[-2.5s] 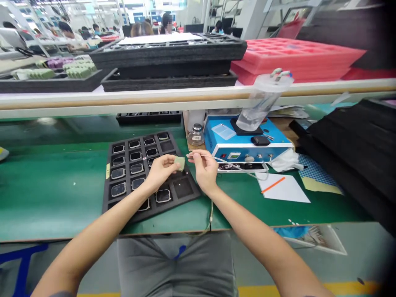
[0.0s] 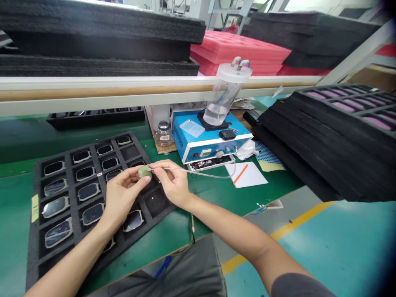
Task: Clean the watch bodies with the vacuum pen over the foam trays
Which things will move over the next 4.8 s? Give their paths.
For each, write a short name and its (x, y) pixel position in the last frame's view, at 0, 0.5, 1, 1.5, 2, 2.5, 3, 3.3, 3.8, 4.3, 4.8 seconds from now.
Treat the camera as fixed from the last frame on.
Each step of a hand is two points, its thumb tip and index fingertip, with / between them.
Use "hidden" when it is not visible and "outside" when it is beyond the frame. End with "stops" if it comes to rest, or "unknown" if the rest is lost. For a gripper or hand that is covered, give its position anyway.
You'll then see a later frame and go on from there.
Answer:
green watch body: (145, 172) (145, 171) (145, 172) (144, 173) (144, 175) (145, 179) (104, 143) (134, 157) (131, 166) (127, 180) (125, 181)
green watch body: (137, 163) (137, 163) (137, 163) (137, 163) (137, 163) (137, 163) (137, 163) (137, 163) (139, 173) (140, 176) (138, 179)
vacuum pen with clear tube: (165, 169) (165, 169) (165, 170) (164, 171) (168, 174) (168, 178) (165, 181) (169, 171) (170, 171) (167, 175) (167, 177)
left hand: (153, 177)/(146, 167) (153, 177)/(146, 167) (153, 177)/(147, 168) (152, 176)/(147, 167) (147, 176)/(147, 165) (152, 184)/(151, 174) (113, 137)/(110, 140) (141, 165)/(139, 160) (138, 176)/(142, 166) (148, 177)/(150, 172) (144, 175)/(145, 171)
right hand: (156, 170)/(151, 170) (156, 170)/(151, 170) (155, 170)/(151, 171) (156, 170)/(151, 171) (152, 176)/(149, 175) (150, 180)/(149, 181) (151, 185)/(150, 186) (156, 170)/(153, 170) (157, 169)/(154, 168) (151, 175)/(148, 173) (152, 177)/(149, 176)

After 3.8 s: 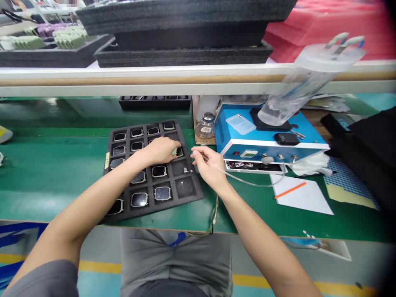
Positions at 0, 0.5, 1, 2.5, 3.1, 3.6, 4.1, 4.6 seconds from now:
green watch body: (172, 145) (168, 154) (166, 155) hidden hidden (183, 158) (185, 160) (184, 152)
left hand: (175, 155)/(179, 148) (186, 157)/(187, 154) (183, 154)/(182, 152) (182, 150)/(184, 148) (189, 157)/(186, 150) (185, 150)/(184, 152) (189, 155)/(187, 158) (187, 154)/(185, 147)
right hand: (194, 152)/(190, 151) (187, 156)/(185, 154) (188, 158)/(185, 157) (189, 160)/(189, 163) (188, 162)/(189, 164) (185, 159)/(187, 161) (183, 162)/(189, 157) (199, 151)/(195, 144)

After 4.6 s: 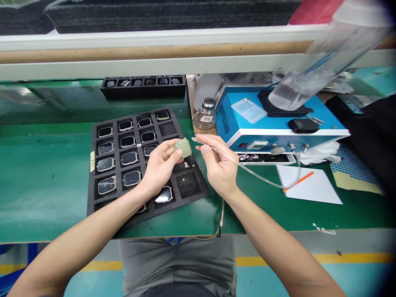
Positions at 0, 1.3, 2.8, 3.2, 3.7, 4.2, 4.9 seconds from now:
green watch body: (183, 148) (185, 148) (187, 144) (180, 148) (181, 139) (184, 145) (176, 152)
vacuum pen with clear tube: (207, 145) (204, 148) (208, 145) (211, 142) (209, 143) (197, 179) (197, 179)
orange stick: (298, 181) (298, 181) (298, 181) (298, 181) (298, 181) (298, 181) (249, 141)
left hand: (187, 150)/(183, 142) (191, 154)/(188, 142) (192, 150)/(186, 138) (182, 145)/(183, 139) (192, 147)/(186, 137) (183, 140)/(191, 137) (169, 142)/(186, 146)
right hand: (203, 147)/(197, 138) (199, 147)/(196, 145) (199, 143)/(194, 142) (204, 142)/(200, 139) (201, 132)/(202, 129) (295, 179)/(306, 198) (216, 148)/(221, 139)

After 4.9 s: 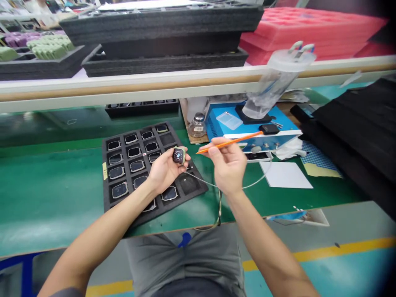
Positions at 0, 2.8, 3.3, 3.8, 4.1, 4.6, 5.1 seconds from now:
green watch body: (179, 156) hidden hidden hidden outside hidden hidden
orange stick: (230, 142) (288, 172) stops
left hand: (173, 149)/(187, 150) outside unknown
right hand: (209, 148)/(212, 142) outside unknown

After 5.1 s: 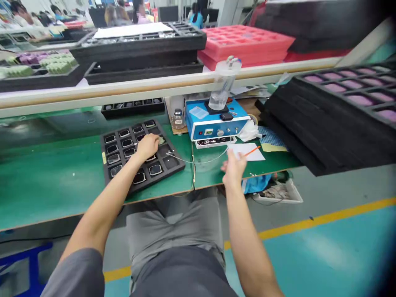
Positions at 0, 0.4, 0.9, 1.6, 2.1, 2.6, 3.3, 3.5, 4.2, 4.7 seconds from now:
green watch body: (161, 140) (163, 142) (155, 141) (160, 143) (162, 144) (162, 145) (163, 145) (164, 146) (143, 133) (155, 129)
vacuum pen with clear tube: (175, 157) (175, 157) (175, 157) (175, 157) (175, 157) (175, 157) (175, 157) (175, 157) (170, 149) (167, 122)
left hand: (158, 142)/(162, 141) (161, 145)/(162, 141) (155, 134)/(155, 137) (158, 136)/(159, 137) (160, 138)/(161, 139) (161, 139)/(162, 140) (161, 138)/(161, 138) (163, 139)/(162, 139) (150, 127)/(144, 127) (162, 132)/(155, 122)

